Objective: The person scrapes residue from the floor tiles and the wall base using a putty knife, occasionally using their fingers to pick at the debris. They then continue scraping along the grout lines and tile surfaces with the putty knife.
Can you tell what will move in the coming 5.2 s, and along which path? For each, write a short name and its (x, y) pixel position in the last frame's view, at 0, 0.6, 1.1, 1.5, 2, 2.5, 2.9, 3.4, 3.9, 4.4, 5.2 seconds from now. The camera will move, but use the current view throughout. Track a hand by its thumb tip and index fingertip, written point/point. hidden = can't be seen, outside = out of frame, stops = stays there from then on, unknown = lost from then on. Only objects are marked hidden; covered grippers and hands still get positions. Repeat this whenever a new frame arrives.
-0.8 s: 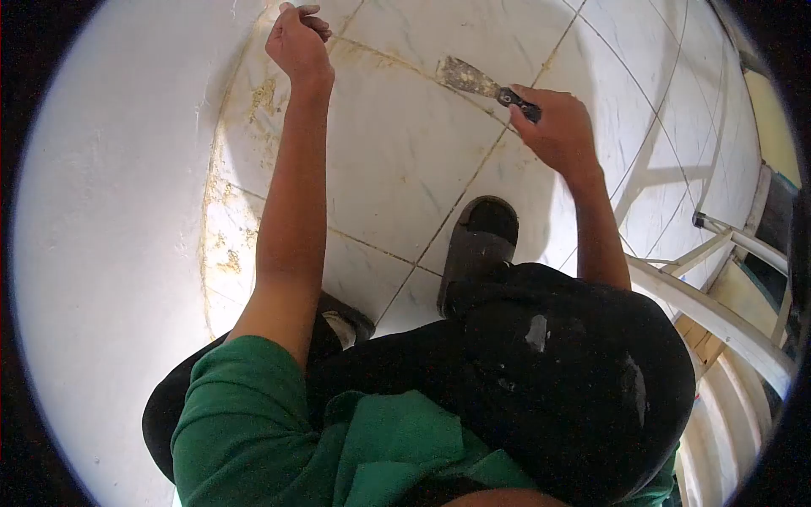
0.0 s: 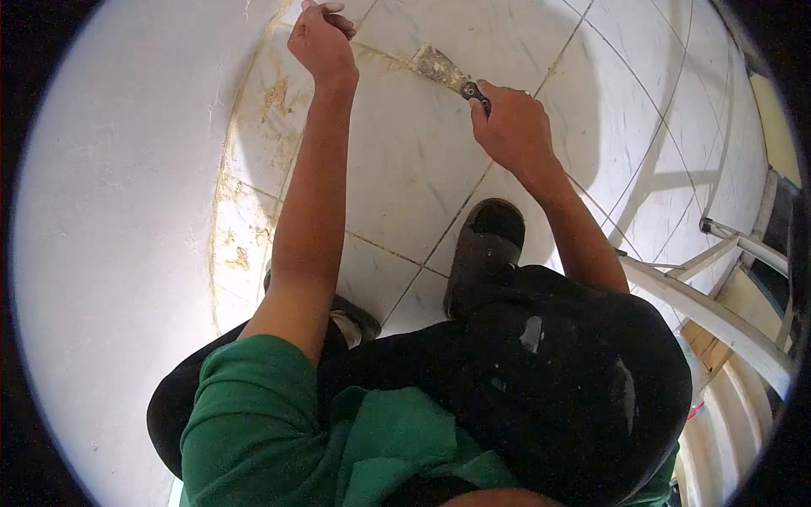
putty knife with black handle: (456, 80) (434, 58) (436, 72) (423, 77) (425, 77) (416, 62) (401, 73) (529, 106) (485, 89) (470, 92) (419, 66)
left hand: (305, 6)/(340, 8) (299, 13)/(332, 17) (289, 16)/(322, 18) (286, 16)/(322, 17) (289, 16)/(324, 16) (292, 14)/(326, 16) (288, 14)/(323, 15) (288, 17)/(321, 18) (296, 14)/(330, 18) (291, 15)/(327, 17) (292, 12)/(327, 12)
right hand: (476, 102)/(486, 98) (461, 80)/(464, 63) (455, 93)/(459, 74) (441, 105)/(447, 85) (444, 101)/(448, 80) (438, 85)/(440, 65) (427, 88)/(426, 66) (551, 129)/(550, 113) (504, 112)/(505, 97) (491, 117)/(497, 99) (439, 90)/(444, 72)

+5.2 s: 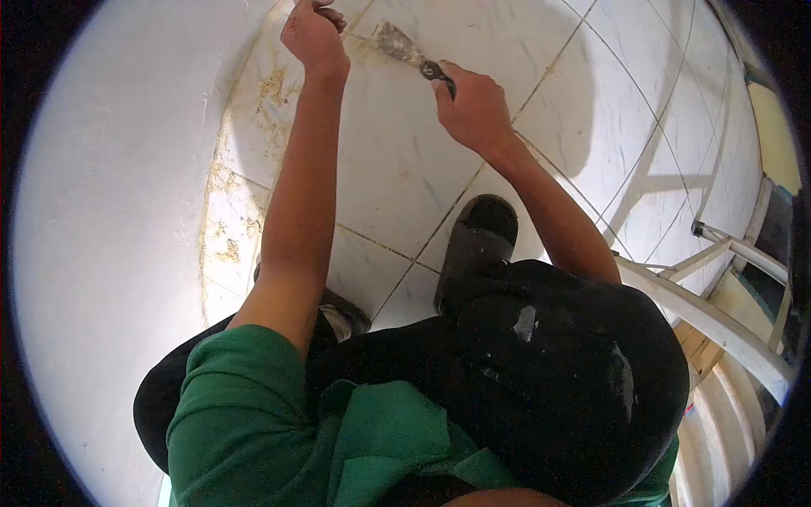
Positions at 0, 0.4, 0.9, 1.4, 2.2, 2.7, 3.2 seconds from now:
putty knife with black handle: (418, 60) (421, 57) (414, 60) (429, 33) (401, 28) (295, 89) (272, 182)
left hand: (294, 1)/(329, 2) (294, 7)/(325, 9) (293, 8)/(326, 10) (294, 2)/(315, 3) outside/(336, 9) (297, 185)/(294, 183) (237, 287)/(237, 283)
right hand: (437, 84)/(443, 67) (438, 85)/(445, 68) (437, 80)/(441, 62) (452, 52)/(453, 35) (429, 9)/(428, 8) (302, 42)/(309, 42) (280, 161)/(285, 156)

